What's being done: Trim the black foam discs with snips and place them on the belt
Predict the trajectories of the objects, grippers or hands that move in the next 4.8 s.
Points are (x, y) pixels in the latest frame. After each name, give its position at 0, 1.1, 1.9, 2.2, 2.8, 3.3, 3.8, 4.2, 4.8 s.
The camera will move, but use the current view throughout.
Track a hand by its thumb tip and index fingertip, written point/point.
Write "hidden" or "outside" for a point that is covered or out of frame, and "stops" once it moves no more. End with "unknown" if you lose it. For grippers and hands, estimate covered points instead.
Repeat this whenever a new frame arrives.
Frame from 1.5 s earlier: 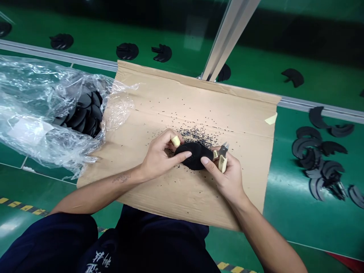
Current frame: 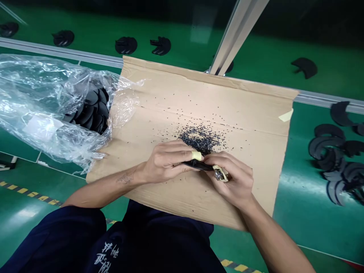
yellow-handled snips: (220, 174) (215, 164) (219, 158) (216, 165) (221, 185) (237, 177) (216, 164) (216, 164) (225, 155)
black foam disc assembly: (197, 165) (192, 168) (192, 165) (193, 166) (197, 159) (199, 160) (199, 167) (200, 168) (193, 135)
left hand: (200, 167)/(205, 159) (200, 169)/(208, 161) (201, 172)/(206, 159) (201, 169)/(205, 157) (197, 161)/(204, 148) (193, 156)/(201, 152) (199, 166)/(202, 158) (201, 168)/(202, 161) (185, 134)/(191, 132)
right hand: (205, 166)/(204, 164) (214, 154)/(208, 148) (216, 152)/(211, 149) (203, 160)/(203, 161) (212, 167)/(209, 166) (214, 164)/(214, 159) (210, 158)/(209, 150) (213, 154)/(211, 149) (220, 152)/(217, 149)

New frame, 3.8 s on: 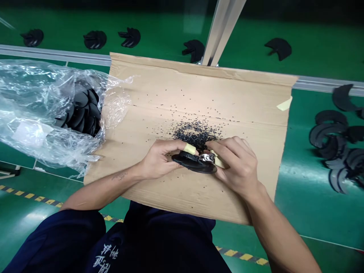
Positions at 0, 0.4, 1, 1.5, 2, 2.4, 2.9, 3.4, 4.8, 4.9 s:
yellow-handled snips: (212, 159) (211, 159) (221, 149) (228, 145) (231, 140) (229, 153) (236, 162) (231, 158) (225, 152) (225, 151)
black foam disc assembly: (194, 163) (194, 164) (176, 130) (145, 2) (136, 20) stops
notched black foam disc: (130, 37) (130, 37) (130, 37) (130, 37) (128, 35) (174, 68) (209, 145) (208, 146) (203, 150) (203, 150)
left hand: (193, 162)/(196, 154) (196, 164)/(197, 157) (174, 130)/(182, 128) (154, 41)/(161, 29) (126, 35)/(119, 26) (153, 69)/(153, 71) (95, 99)/(102, 101) (80, 95)/(83, 94) (186, 135)/(181, 129) (184, 134)/(178, 127)
right hand: (206, 153)/(204, 145) (209, 149)/(206, 144) (215, 146)/(212, 143) (228, 140)/(223, 133) (237, 137)/(229, 130) (228, 146)/(225, 126) (214, 153)/(217, 149) (212, 151)/(215, 149) (206, 146)/(213, 153) (206, 146)/(214, 154)

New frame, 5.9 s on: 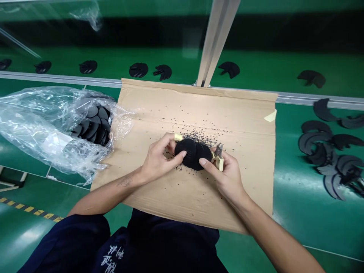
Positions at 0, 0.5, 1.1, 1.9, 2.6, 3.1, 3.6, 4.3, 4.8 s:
yellow-handled snips: (219, 157) (218, 158) (216, 159) (211, 173) (208, 171) (208, 171) (210, 168) (217, 167) (206, 163)
notched black foam disc: (197, 155) (196, 154) (193, 156) (191, 166) (189, 167) (190, 165) (185, 175) (185, 162) (187, 163)
left hand: (184, 151)/(180, 143) (185, 152)/(182, 145) (187, 154)/(185, 156) (192, 172)/(197, 154) (189, 170)/(195, 159) (191, 170)/(198, 158) (189, 170)/(191, 168) (192, 167)/(195, 155) (189, 166)/(198, 156)
right hand: (198, 156)/(209, 160) (198, 156)/(207, 158) (198, 157)/(203, 155) (197, 167)/(195, 166) (195, 167)/(193, 166) (192, 167)/(193, 167) (192, 170)/(193, 164) (199, 164)/(201, 160) (203, 159)/(200, 157)

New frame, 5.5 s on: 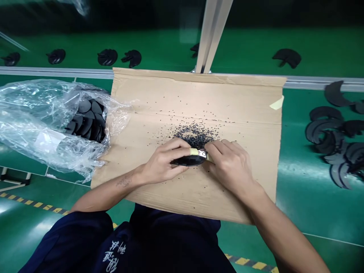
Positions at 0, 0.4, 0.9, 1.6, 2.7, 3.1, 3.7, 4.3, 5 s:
yellow-handled snips: (205, 155) (220, 151) (206, 150) (206, 154) (217, 144) (220, 142) (222, 158) (219, 146) (226, 143)
notched black foam disc: (188, 159) (178, 153) (175, 145) (189, 155) (155, 29) (129, 42) stops
notched black foam disc: (133, 58) (133, 58) (133, 58) (133, 58) (133, 58) (124, 54) (182, 132) (193, 147) (201, 150)
left hand: (192, 161)/(200, 153) (186, 153)/(193, 144) (181, 147)/(184, 134) (185, 153)/(195, 145) (162, 52)/(165, 43) (141, 51)/(136, 43) (174, 121)/(177, 126) (96, 118)/(108, 114) (168, 135)/(165, 132)
right hand: (214, 150)/(208, 154) (213, 157)/(214, 136) (197, 157)/(197, 131) (209, 158)/(203, 142) (219, 145)/(218, 129) (222, 149)/(219, 130) (207, 153)/(210, 144) (200, 142)/(204, 138) (205, 146)/(221, 154)

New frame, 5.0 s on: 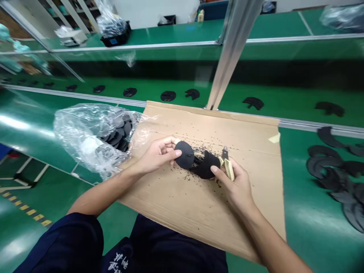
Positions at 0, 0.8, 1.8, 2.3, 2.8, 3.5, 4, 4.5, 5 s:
yellow-handled snips: (227, 163) (223, 163) (219, 165) (222, 163) (220, 166) (223, 168) (217, 183) stops
notched black foam disc: (207, 165) (205, 168) (202, 169) (203, 165) (200, 165) (196, 166) (195, 173) stops
round black foam disc: (184, 155) (194, 163) (189, 162) (190, 157) (194, 163) (191, 166) hidden hidden hidden
left hand: (183, 150)/(179, 149) (190, 163)/(203, 152) (188, 159)/(191, 154) (190, 158)/(188, 150) (194, 162)/(194, 155) (193, 164)/(195, 160) (198, 177)/(203, 167) (194, 172)/(200, 169) (198, 183)/(201, 170)
right hand: (210, 163)/(223, 172) (207, 166)/(209, 164) (205, 167)/(208, 165) (206, 165)/(209, 163) (203, 166)/(207, 161) (202, 168)/(209, 162) (204, 177)/(205, 175) stops

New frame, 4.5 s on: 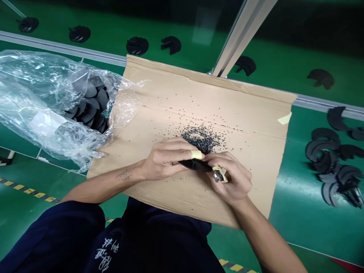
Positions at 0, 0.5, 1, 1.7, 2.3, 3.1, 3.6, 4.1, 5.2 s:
yellow-handled snips: (220, 174) (222, 175) (218, 175) (222, 176) (222, 175) (213, 161) (214, 161) (221, 164) (236, 174)
notched black foam disc: (196, 165) (196, 164) (197, 163) (191, 175) (192, 162) (189, 160) (191, 159) (198, 159) (199, 160)
left hand: (196, 161)/(206, 159) (201, 175)/(205, 159) (200, 168)/(205, 160) (199, 169)/(199, 169) (197, 182)/(204, 162) (197, 167)/(204, 155) (197, 163)/(204, 156) (193, 160)/(200, 152) (190, 155)/(198, 152)
right hand: (207, 164)/(206, 164) (205, 166)/(207, 165) (203, 166)/(204, 166) (202, 169)/(205, 169) (205, 164)/(207, 165) (211, 155)/(208, 152) (213, 154)/(210, 158) (205, 161)/(208, 157) (211, 166)/(214, 159)

